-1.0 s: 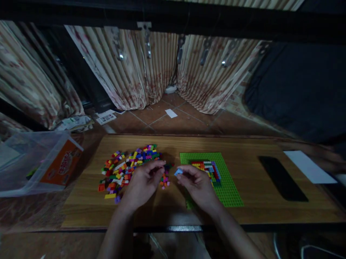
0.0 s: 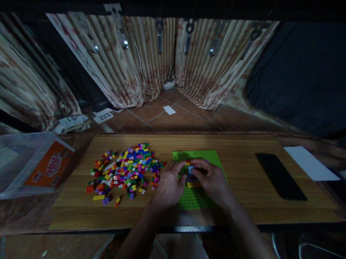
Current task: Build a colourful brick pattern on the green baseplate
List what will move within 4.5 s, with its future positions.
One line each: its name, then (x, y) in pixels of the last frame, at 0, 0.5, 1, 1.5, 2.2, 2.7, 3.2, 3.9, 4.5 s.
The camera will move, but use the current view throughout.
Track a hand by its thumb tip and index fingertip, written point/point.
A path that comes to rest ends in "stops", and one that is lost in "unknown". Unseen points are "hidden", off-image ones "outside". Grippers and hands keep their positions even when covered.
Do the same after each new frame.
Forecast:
left hand: (184, 176)/(188, 164) (186, 174)/(190, 166) (184, 169)/(190, 169) (185, 171)/(185, 160) (184, 170)/(184, 157) (183, 170)/(185, 157) (183, 165)/(183, 158) (181, 163)/(180, 158) (130, 153)/(130, 150)
right hand: (193, 170)/(190, 163) (191, 170)/(187, 167) (192, 170)/(190, 171) (202, 167)/(201, 167) (197, 167)/(193, 167) (195, 167)/(190, 168) (195, 167)/(190, 170) (201, 163)/(197, 162) (177, 172)/(175, 171)

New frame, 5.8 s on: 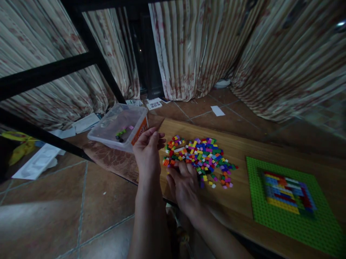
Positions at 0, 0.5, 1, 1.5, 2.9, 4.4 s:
long yellow brick: (169, 173) (218, 178) (290, 185) hidden (303, 187) hidden
left hand: (159, 132)/(157, 130) (171, 132)/(168, 128) (266, 168)/(260, 163) (274, 178)/(274, 172) (270, 173)/(266, 163) (279, 179)/(267, 165)
right hand: (169, 176)/(166, 172) (190, 167)/(185, 168) (299, 174)/(281, 173) (319, 185)/(311, 174) (307, 195)/(301, 181) (282, 186)/(276, 174)

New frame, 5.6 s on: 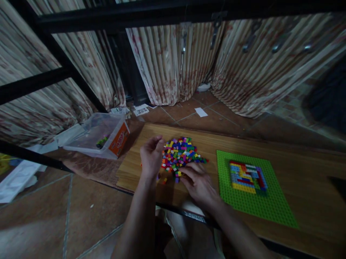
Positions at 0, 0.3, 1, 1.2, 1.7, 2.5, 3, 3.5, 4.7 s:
left hand: (165, 140)/(163, 138) (167, 142)/(166, 140) (206, 160)/(205, 159) (213, 163)/(211, 163) (216, 162)/(212, 160) (223, 166)/(218, 164) (194, 167)/(203, 166) (172, 150)/(176, 146) (207, 158)/(205, 156)
right hand: (183, 177)/(178, 172) (181, 175)/(177, 173) (207, 160)/(204, 161) (212, 160)/(208, 164) (237, 165)/(230, 165) (219, 163)/(215, 165) (206, 170)/(202, 170) (206, 168)/(204, 172) (205, 164)/(205, 156)

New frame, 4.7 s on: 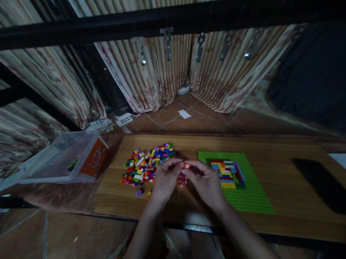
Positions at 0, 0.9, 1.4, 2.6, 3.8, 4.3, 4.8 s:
orange brick: (187, 166) (209, 166) (228, 166) (224, 166) stops
left hand: (185, 164)/(184, 163) (172, 169)/(176, 166) (194, 167)/(197, 166) (222, 180)/(226, 168) (217, 182)/(226, 169) (218, 178)/(227, 168) (160, 152)/(162, 147)
right hand: (184, 171)/(183, 163) (211, 168)/(207, 164) (232, 168)/(227, 164) (230, 169)/(227, 166) (231, 166)/(234, 163) (230, 166)/(233, 162) (233, 162)/(229, 158)

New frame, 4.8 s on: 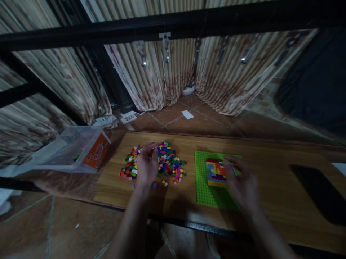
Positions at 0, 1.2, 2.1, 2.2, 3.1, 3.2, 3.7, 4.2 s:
lilac brick: hidden hidden (154, 146) (157, 150) (222, 165) (231, 166) (221, 166) (219, 168)
left hand: (157, 149)/(159, 145) (127, 153)/(131, 148) (143, 152)/(147, 150) (152, 152)/(157, 152) (183, 168)/(182, 168) (176, 163)/(176, 163) (165, 160)/(167, 158) (167, 160)/(167, 159)
right hand: (226, 163)/(224, 160) (157, 147)/(155, 146) (157, 147)/(155, 144) (161, 152)/(160, 147) (221, 169)/(218, 163) (230, 170)/(227, 164) (222, 169)/(218, 167) (220, 168)/(218, 167)

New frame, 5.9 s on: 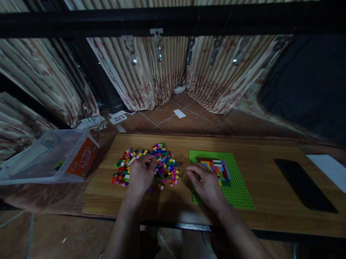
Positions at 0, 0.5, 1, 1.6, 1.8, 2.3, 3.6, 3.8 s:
small pink brick: hidden hidden hidden (184, 178) (198, 174) (219, 172) (222, 168) (225, 167)
left hand: (154, 159)/(156, 158) (154, 160)/(157, 160) (157, 161)/(160, 160) (161, 161)/(162, 160) (163, 161)/(164, 160) (163, 161)/(164, 160) (219, 186)/(224, 175) (221, 185)/(225, 173)
right hand: (190, 171)/(186, 172) (188, 172)/(183, 174) (184, 177)/(181, 176) (184, 177)/(181, 177) (198, 174)/(196, 171) (220, 170)/(214, 167) (227, 173)/(220, 166) (229, 172)/(224, 165)

